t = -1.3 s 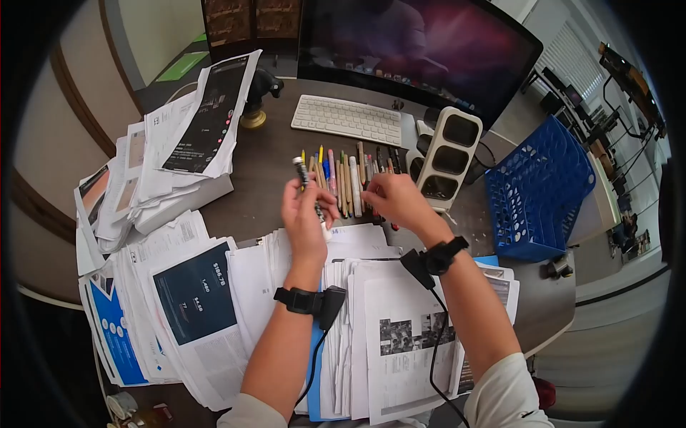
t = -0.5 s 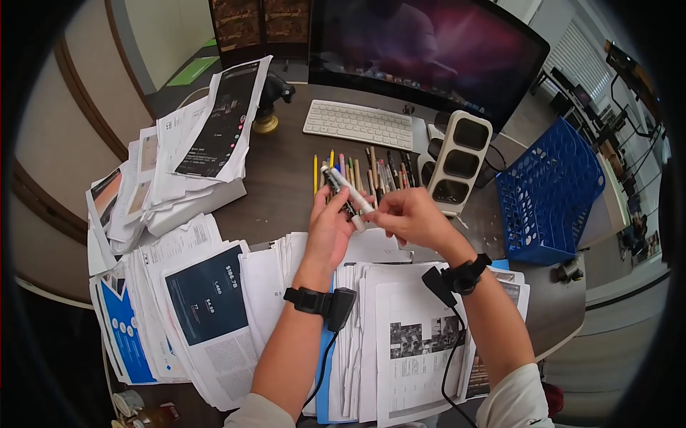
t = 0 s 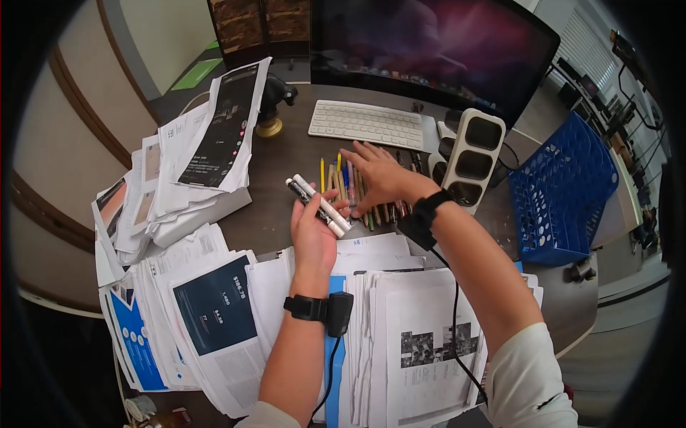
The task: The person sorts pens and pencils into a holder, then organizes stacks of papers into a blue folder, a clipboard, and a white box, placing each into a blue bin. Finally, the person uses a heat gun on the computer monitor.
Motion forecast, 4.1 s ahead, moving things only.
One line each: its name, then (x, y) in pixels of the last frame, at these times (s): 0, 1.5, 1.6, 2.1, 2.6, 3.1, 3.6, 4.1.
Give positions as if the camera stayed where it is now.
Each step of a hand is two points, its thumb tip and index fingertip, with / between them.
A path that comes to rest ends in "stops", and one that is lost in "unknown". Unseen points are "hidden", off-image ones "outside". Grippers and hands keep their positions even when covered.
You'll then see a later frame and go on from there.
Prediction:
black and white marker: (314, 208) (365, 208) (385, 208) (517, 162) (518, 165) stops
white marker: (323, 203) (373, 200) (393, 199) (519, 158) stops
pink pen: (352, 182) hidden (401, 209) (517, 155) (510, 152) stops
bunch of ballpoint pens: (409, 188) (409, 188) (409, 188) (409, 188) (409, 188) (409, 188) (349, 221) (364, 226)
left hand: (313, 195)/(315, 184) (383, 212)/(392, 183) (404, 218)/(403, 187) (286, 196)/(292, 189) (296, 195)/(299, 190) (311, 193)/(312, 187) (363, 209)/(370, 199) (353, 199)/(370, 198)
right hand: (358, 212)/(347, 152) (391, 245)/(389, 193) (411, 250)/(401, 205) (531, 170)/(529, 164) (515, 172)/(521, 170) (419, 236)/(432, 238) (405, 227)/(423, 226) (396, 236)/(412, 236)

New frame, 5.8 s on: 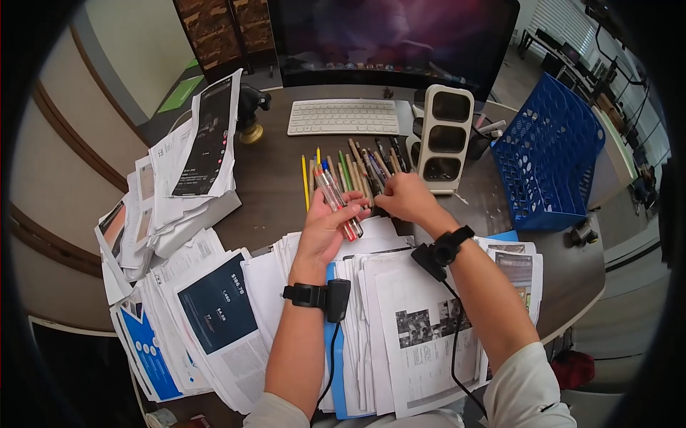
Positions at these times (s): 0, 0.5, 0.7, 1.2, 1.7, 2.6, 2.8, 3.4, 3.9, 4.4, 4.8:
bunch of ballpoint pens: (340, 205) (338, 207) (343, 210) (342, 212) (324, 204) (326, 208) (331, 208) (289, 204) (289, 204) (288, 203) (283, 205)
blue-capped pen: (326, 168) (326, 168) (326, 168) (326, 168) (326, 168) (326, 168) (326, 168) (326, 168) (327, 180) (278, 203) (271, 207)
left hand: (352, 200)/(341, 181) (344, 199)/(340, 182) (348, 199)/(348, 188) (349, 200)/(346, 187) (326, 197)/(323, 179) (318, 188)/(333, 181) (325, 188)/(334, 181) (286, 192)/(284, 184) (283, 188)/(285, 186) (284, 186)/(284, 182) (280, 192)/(274, 187)
right hand: (380, 198)/(390, 198) (396, 210)/(411, 207) (393, 209)/(405, 206) (386, 224)/(397, 223) (404, 206)/(409, 191) (385, 174)/(394, 180) (354, 189)/(366, 198) (338, 213)/(343, 203) (342, 200)/(354, 199) (316, 221)/(326, 216) (335, 200)/(335, 199)

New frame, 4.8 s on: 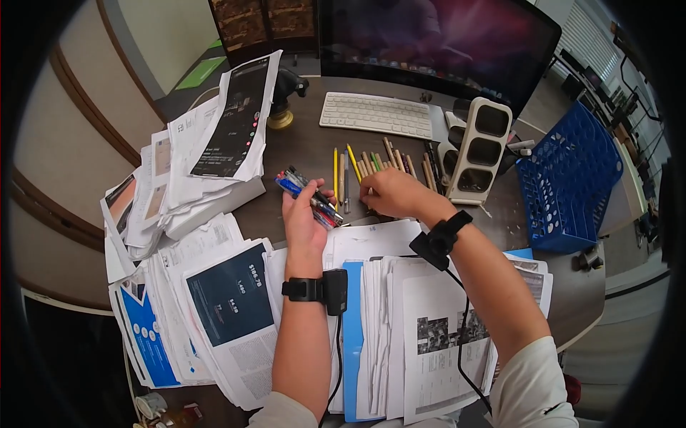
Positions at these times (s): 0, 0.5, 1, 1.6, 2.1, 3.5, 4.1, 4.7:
bunch of ballpoint pens: (313, 198) (328, 197) (369, 202) (368, 194) (486, 196) (489, 191) (485, 191) (482, 189)
blue-capped pen: (303, 199) (321, 197) (368, 213) (367, 204) (487, 199) hidden hidden hidden
dark purple pencil: hidden hidden hidden (450, 194) (450, 194) (450, 194) (450, 194) (423, 189)
left hand: (312, 184)/(305, 177) (329, 183)/(324, 174) (373, 188)/(376, 184) (384, 192)/(385, 190) (312, 177)/(326, 168) (311, 181)/(323, 177) (312, 181)/(323, 178) (322, 180)/(335, 178)
right hand: (368, 199)/(367, 197) (352, 208)/(369, 204) (384, 233)/(402, 220) (373, 236)/(365, 202) (491, 223)/(498, 214) (468, 232)/(469, 227) (491, 212)/(501, 191) (420, 215)/(430, 209)

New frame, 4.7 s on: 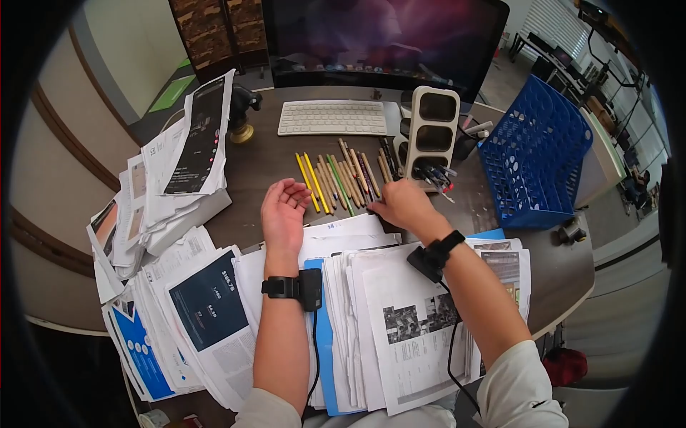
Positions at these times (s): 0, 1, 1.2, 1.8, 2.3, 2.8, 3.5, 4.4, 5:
dark purple pencil: (369, 182) (307, 204) (306, 205) (306, 204) (296, 201) (283, 204) (288, 202) (271, 202) hidden
green pencil: (340, 186) (340, 186) (340, 186) (340, 186) (338, 180) (276, 201) (286, 201) (268, 204) (307, 194)
yellow pencil: (308, 182) (308, 182) (308, 182) (308, 182) (308, 182) (308, 182) (281, 199) (262, 205) (306, 199)
yellow pencil: (317, 183) (317, 183) (317, 183) (317, 183) (317, 183) (317, 183) (317, 183) (289, 199) (309, 188)
left hand: (278, 185)/(289, 182) (305, 184)/(312, 180) (303, 185)/(310, 180) (304, 184)/(311, 180) (296, 189)/(296, 179) (283, 192)/(279, 180) (284, 186)/(287, 183) (263, 190)/(262, 181) (295, 181)/(301, 174)
right hand: (378, 208)/(387, 202) (363, 209)/(376, 202) (362, 212)/(376, 206) (370, 195)/(377, 197) (349, 208)/(358, 206) (322, 208)/(333, 203) (340, 219)/(345, 209) (314, 223)/(323, 211) (346, 210)/(353, 204)

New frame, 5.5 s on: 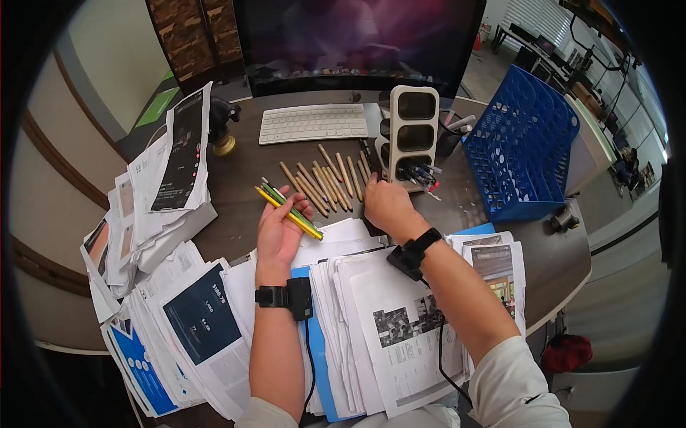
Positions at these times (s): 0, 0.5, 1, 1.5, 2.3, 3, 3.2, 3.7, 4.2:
green pencil: (288, 208) (291, 208) (301, 208) (290, 201) (439, 160) hidden hidden hidden hidden
yellow pencil: (287, 213) (287, 214) (296, 214) (283, 207) (438, 169) (410, 153) stops
yellow pencil: (292, 213) (292, 216) (301, 215) (289, 206) (441, 166) (420, 152) stops
black pencils: (369, 158) (352, 164) (345, 170) (294, 202) (438, 155) (422, 147) stops
left hand: (287, 200)/(286, 187) (285, 198)/(288, 188) (287, 195)/(301, 186) (293, 196)/(295, 187) (271, 194)/(275, 185) (269, 196)/(274, 189) (272, 194)/(276, 188) (278, 195)/(278, 187) (302, 186)/(285, 184)
right hand: (372, 198)/(376, 176) (366, 192)/(372, 187) (361, 194)/(371, 204) (311, 235)/(322, 213) (447, 185)/(455, 182) (418, 166)/(433, 126) (353, 184)/(351, 166) (345, 194)/(348, 171) (345, 199)/(357, 182)

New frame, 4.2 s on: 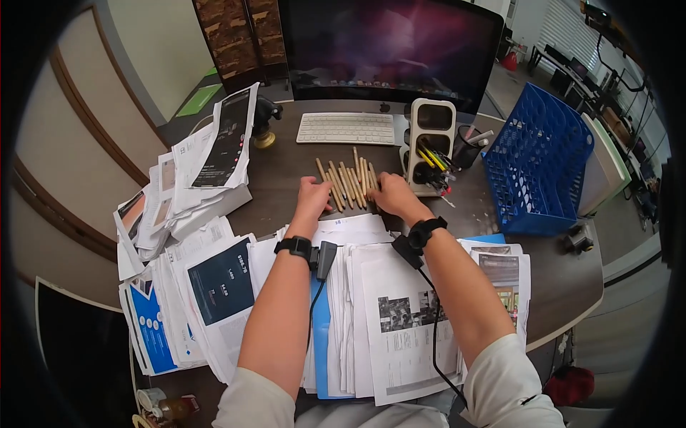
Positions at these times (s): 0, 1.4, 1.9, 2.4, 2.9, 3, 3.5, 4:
bunch of tan wooden pencils: (349, 184) (348, 181) (341, 181) (344, 184) (341, 183) (339, 181) (327, 177) (411, 189)
left hand: (330, 180)/(315, 178) (333, 180)/(318, 178) (335, 174)/(318, 174) (346, 185)/(330, 188) (342, 186)/(326, 187) (337, 184)/(322, 186) (325, 175)/(320, 183) (334, 162)/(336, 160)
right hand: (368, 197)/(380, 183) (371, 169)/(375, 164) (347, 181)/(364, 156) (348, 187)/(354, 184) (360, 192)/(364, 185) (360, 188)/(364, 180) (340, 177)/(347, 174) (402, 178)/(395, 182)

